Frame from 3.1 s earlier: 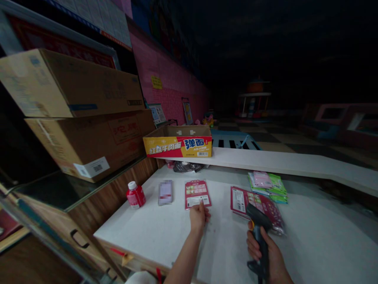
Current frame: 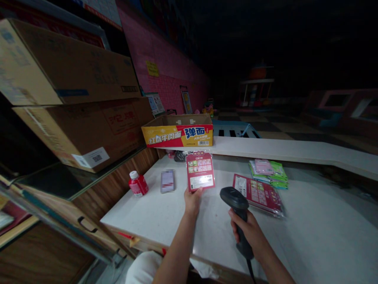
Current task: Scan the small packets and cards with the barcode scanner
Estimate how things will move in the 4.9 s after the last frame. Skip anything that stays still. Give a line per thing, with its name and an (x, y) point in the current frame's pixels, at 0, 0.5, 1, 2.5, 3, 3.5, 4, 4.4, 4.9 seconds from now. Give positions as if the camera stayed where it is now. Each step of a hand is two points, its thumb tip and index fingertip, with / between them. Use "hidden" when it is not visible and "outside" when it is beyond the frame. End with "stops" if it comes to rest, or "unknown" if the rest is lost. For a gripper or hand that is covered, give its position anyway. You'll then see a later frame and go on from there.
black barcode scanner: (239, 216) (258, 220) (262, 220) (266, 220) (265, 218) (266, 218) (267, 219) (255, 219) (242, 215)
red card packet: (200, 171) (198, 175) (198, 179) (199, 175) (199, 175) (199, 175) (199, 175) hidden hidden
red card packet: (258, 193) (258, 193) (258, 193) (258, 193) (258, 193) (252, 188) (215, 171) (201, 171) (202, 172)
left hand: (203, 187)/(199, 182) (201, 187)/(197, 182) (197, 186)/(199, 195) (226, 185)/(226, 182) (233, 184)/(228, 179) (232, 186)/(229, 184) (214, 187)/(210, 182) (209, 187)/(204, 181) (211, 187)/(205, 179)
right hand: (228, 210)/(230, 214) (254, 211)/(248, 214) (259, 213)/(253, 214) (264, 210)/(256, 212) (264, 208)/(257, 211) (264, 208)/(258, 213) (264, 211)/(258, 212) (250, 208)/(245, 211) (232, 206)/(235, 212)

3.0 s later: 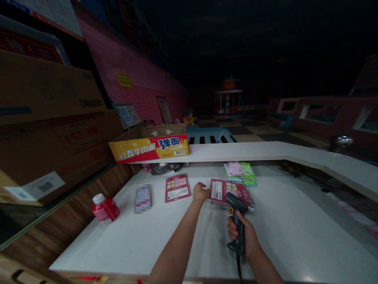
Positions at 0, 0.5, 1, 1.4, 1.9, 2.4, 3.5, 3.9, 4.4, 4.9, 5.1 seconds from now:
black barcode scanner: (238, 220) (238, 220) (239, 221) (229, 224) (216, 222) (230, 222) (241, 221) stops
red card packet: (230, 192) (225, 193) (190, 182) (177, 184) (178, 185) stops
left hand: (211, 192)/(206, 188) (210, 194)/(207, 193) (192, 198)/(188, 193) (187, 199)/(182, 194) (188, 199)/(183, 192) (187, 200)/(183, 194) (180, 204)/(179, 197) (179, 202)/(179, 195) (214, 191)/(209, 184) (214, 189)/(210, 185) (209, 189)/(207, 188)
right hand: (236, 211)/(231, 215) (236, 211)/(232, 217) (236, 213)/(232, 216) (224, 214)/(221, 217) (206, 215)/(211, 221) (224, 214)/(223, 219) (239, 214)/(234, 217) (239, 212)/(233, 215) stops

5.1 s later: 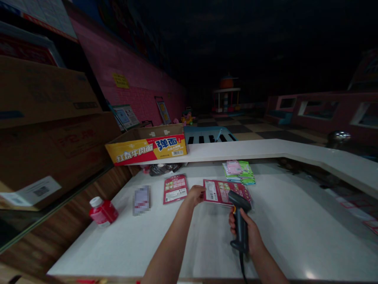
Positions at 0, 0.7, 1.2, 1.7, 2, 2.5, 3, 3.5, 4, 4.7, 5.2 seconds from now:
black barcode scanner: (240, 219) (235, 221) (213, 223) (218, 222) (231, 222) (239, 224) stops
red card packet: (223, 192) (176, 183) (175, 186) (175, 186) (173, 188) (171, 193) stops
red card packet: hidden (229, 195) (229, 195) (229, 195) (229, 195) (229, 195) (229, 195) (229, 195) (229, 195) (229, 192) (191, 182)
left hand: (208, 189)/(205, 188) (185, 199)/(179, 193) (185, 200)/(181, 194) (185, 200)/(181, 194) (184, 200)/(180, 194) (179, 198)/(179, 200) (179, 206)/(179, 200) (177, 202)/(179, 196) (194, 200)/(196, 196) (213, 191)/(210, 193) (193, 196)/(189, 194)
right hand: (239, 209)/(232, 212) (233, 211)/(226, 213) (202, 220)/(207, 224) (207, 218)/(213, 225) (225, 216)/(223, 219) (236, 214)/(231, 218) (236, 214)/(232, 218) (237, 213)/(232, 216) (238, 211)/(233, 215) (239, 209)/(233, 213) (238, 212)/(233, 215)

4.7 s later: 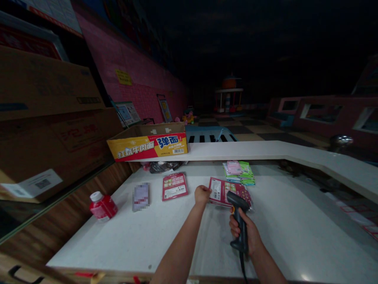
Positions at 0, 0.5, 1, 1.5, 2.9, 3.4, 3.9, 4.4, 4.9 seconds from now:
black barcode scanner: (240, 219) (239, 221) (230, 224) (217, 223) (244, 220) stops
red card packet: (229, 192) (190, 181) (175, 185) (176, 185) (169, 190) stops
left hand: (213, 190)/(209, 192) (192, 194)/(188, 192) (190, 199)/(186, 193) (192, 199)/(188, 193) (182, 196)/(180, 201) (175, 201)/(173, 196) (178, 197)/(178, 194) (218, 193)/(209, 189) (213, 190)/(211, 190)
right hand: (238, 209)/(232, 213) (237, 212)/(232, 215) (223, 216)/(222, 217) (207, 220)/(211, 225) (241, 211)/(237, 216) (242, 212)/(238, 216) (242, 209)/(239, 215) stops

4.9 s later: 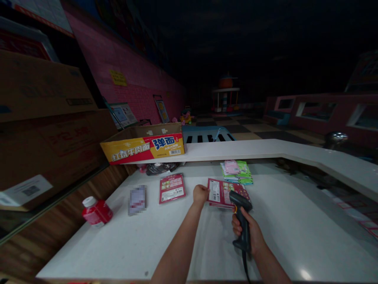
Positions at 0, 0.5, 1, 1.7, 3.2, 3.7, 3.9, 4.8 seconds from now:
black barcode scanner: (242, 219) (242, 220) (238, 222) (213, 227) (245, 221) stops
red card packet: (227, 192) (203, 185) (175, 184) (176, 184) (174, 190) (171, 190) stops
left hand: (211, 191)/(208, 191) (193, 193)/(191, 191) (183, 200)/(180, 195) (183, 201)/(179, 196) (176, 199)/(178, 206) (177, 203)/(177, 198) (174, 201)/(174, 196) (205, 197)/(205, 199)
right hand: (240, 207)/(236, 216) (240, 209)/(235, 216) (234, 214)/(231, 218) (202, 225)/(207, 227) (241, 215)/(238, 218) (241, 214)/(237, 216) (241, 214)/(237, 217) (242, 211)/(240, 218)

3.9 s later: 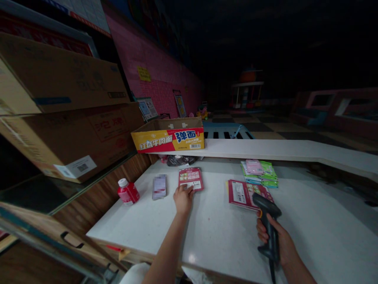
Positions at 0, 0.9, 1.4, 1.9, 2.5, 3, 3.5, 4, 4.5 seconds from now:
black barcode scanner: (268, 222) (270, 222) (270, 221) (269, 221) (264, 225) (247, 221) (237, 218) (246, 220) (268, 223)
red card packet: (250, 194) (250, 194) (250, 194) (250, 192) (206, 174) (199, 173) stops
left hand: (193, 191)/(193, 186) (224, 192)/(224, 194) (232, 192)/(226, 189) (236, 189)/(235, 188) (212, 190)/(206, 185) (208, 191)/(203, 186) stops
right hand: (265, 214)/(259, 217) (266, 211)/(263, 218) (267, 210)/(262, 216) (268, 213)/(259, 214) (262, 217)/(254, 219) (237, 216)/(240, 218) (226, 213)/(230, 216) (235, 214)/(238, 216) (266, 215)/(258, 217)

